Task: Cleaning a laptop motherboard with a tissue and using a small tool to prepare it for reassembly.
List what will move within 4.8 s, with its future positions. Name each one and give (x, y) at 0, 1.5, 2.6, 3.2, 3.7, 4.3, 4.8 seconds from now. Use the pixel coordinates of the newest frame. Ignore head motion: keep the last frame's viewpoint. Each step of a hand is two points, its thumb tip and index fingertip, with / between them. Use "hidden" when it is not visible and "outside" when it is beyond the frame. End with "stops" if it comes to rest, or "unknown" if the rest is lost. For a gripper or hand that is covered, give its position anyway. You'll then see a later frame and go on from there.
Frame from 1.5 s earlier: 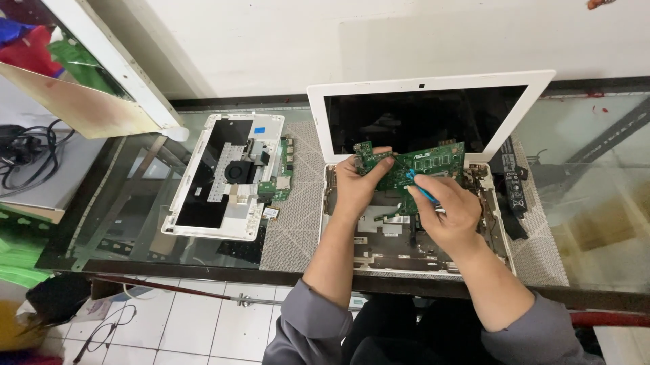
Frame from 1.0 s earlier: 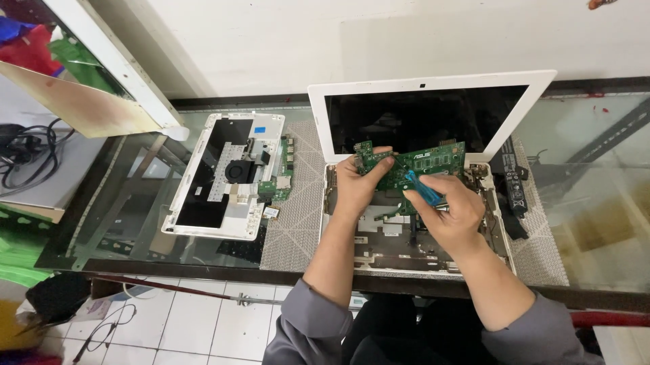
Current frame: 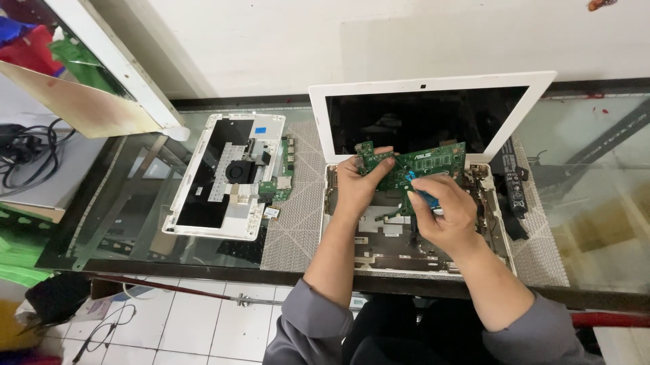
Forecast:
small blue screwdriver: (419, 187) (417, 188) (422, 187) (424, 191) (422, 188) (413, 162) (407, 169)
right hand: (410, 191)/(411, 181) (405, 191)/(410, 178) (411, 189)/(422, 177) (408, 191)/(424, 179) (411, 185)/(415, 175) (410, 158)/(406, 156) (399, 166)/(401, 161)

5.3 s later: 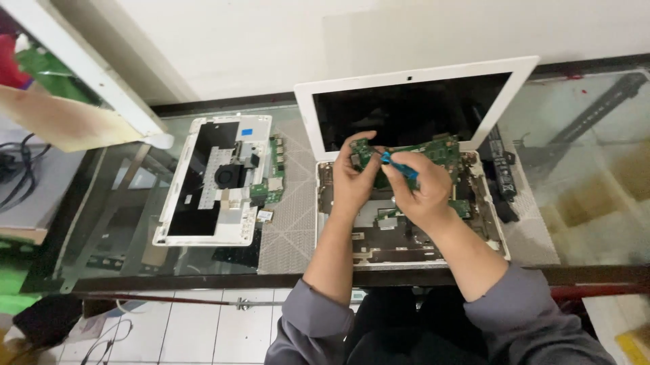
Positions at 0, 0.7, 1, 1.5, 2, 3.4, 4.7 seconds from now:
small blue screwdriver: (395, 165) (395, 166) (392, 169) (390, 172) (389, 174) (456, 153) (419, 167)
left hand: (379, 154)/(374, 132) (380, 154)/(376, 136) (380, 153)/(377, 136) (383, 151)/(376, 134) (384, 151)/(377, 135) (383, 148)/(381, 139) (349, 133)/(375, 133)
right hand: (388, 166)/(392, 156) (386, 168)/(397, 158) (383, 169)/(386, 162) (379, 174)/(379, 167) (378, 178)/(375, 171) (452, 144)/(452, 149) (412, 159)/(413, 164)

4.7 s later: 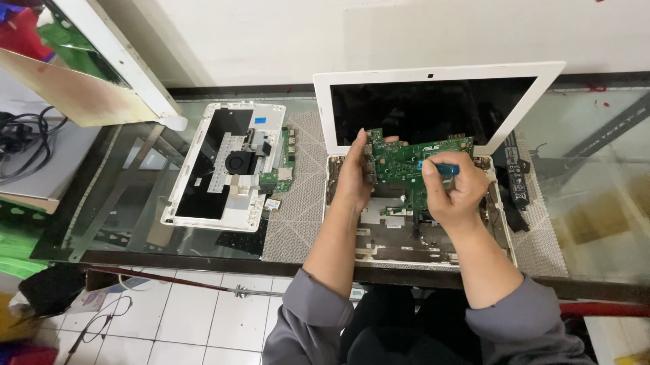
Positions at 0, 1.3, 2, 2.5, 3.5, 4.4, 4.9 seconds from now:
green ASUS motherboard: (420, 170) (421, 167) (419, 166) (415, 166) (414, 165) (407, 161) (408, 161)
small blue screwdriver: (435, 167) (472, 152) (479, 150) (481, 149) (472, 145) (457, 139) (455, 145)
left hand: (365, 128)/(391, 130) (365, 130)/(396, 132) (362, 130)/(390, 130) (359, 130)/(385, 130) (358, 130)/(385, 130) (350, 129)/(377, 128) (354, 129)/(378, 127)
right hand: (428, 158)/(429, 163) (470, 141)/(466, 147) (477, 136)/(475, 146) (479, 135)/(475, 145) (463, 133)/(461, 141) (454, 140)/(453, 136) (438, 137)/(454, 146)

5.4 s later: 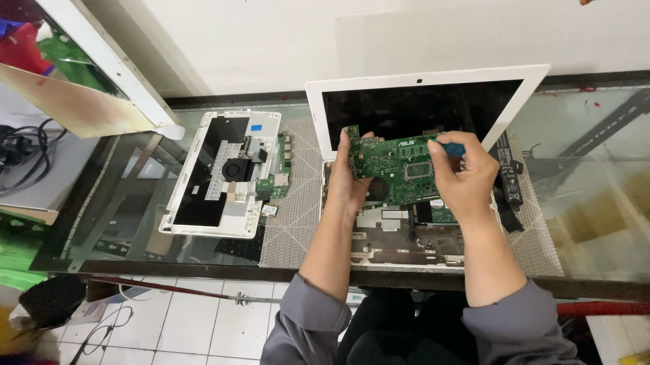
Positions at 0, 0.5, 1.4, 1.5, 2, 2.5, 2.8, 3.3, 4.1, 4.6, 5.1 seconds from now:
right hand: (434, 141)/(437, 141) (441, 138)/(446, 140) (429, 143)/(437, 142) (427, 145)/(432, 146) (431, 144)/(434, 138) (429, 145)/(437, 145) (432, 146)/(433, 141) (436, 144)/(442, 138) (421, 146)/(425, 152) (427, 144)/(427, 139) (428, 143)/(430, 142)

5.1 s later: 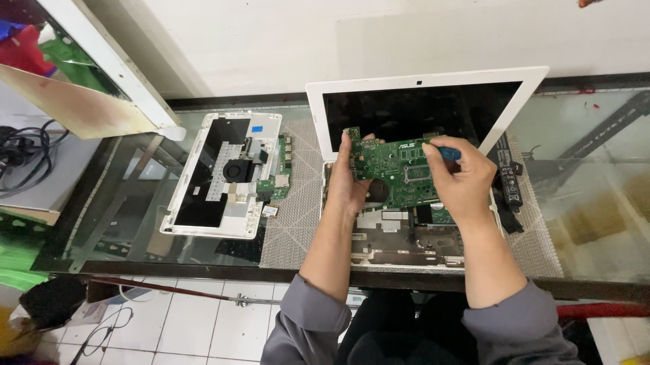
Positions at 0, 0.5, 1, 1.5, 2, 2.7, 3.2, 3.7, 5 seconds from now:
small blue screwdriver: (445, 152) (442, 149) (451, 149) (451, 147) (452, 149) (446, 150) (445, 149) (453, 156) (434, 160)
right hand: (428, 144)/(430, 143) (430, 147)/(437, 145) (437, 143)/(438, 143) (439, 142)/(439, 143) (437, 141)/(440, 142) (427, 145)/(436, 144) (432, 145)/(438, 144) (433, 142)/(445, 155) (409, 159)/(418, 141)

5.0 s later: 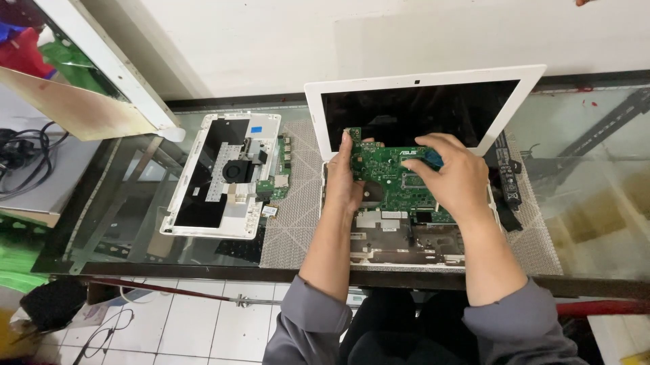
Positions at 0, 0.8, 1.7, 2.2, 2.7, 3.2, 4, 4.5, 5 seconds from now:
left hand: (349, 133)/(372, 138) (351, 133)/(374, 140) (354, 133)/(378, 139) (354, 133)/(378, 140) (346, 132)/(371, 137) (343, 133)/(368, 138) (360, 138)/(366, 154) (353, 138)/(361, 167) (387, 141)/(377, 155)
right hand: (407, 158)/(416, 140) (426, 143)/(425, 133) (397, 162)/(415, 147) (418, 151)/(420, 143) (429, 172)/(405, 148) (428, 174)/(405, 150) (404, 157)/(414, 146) (412, 150)/(417, 147) (411, 152)/(416, 147)

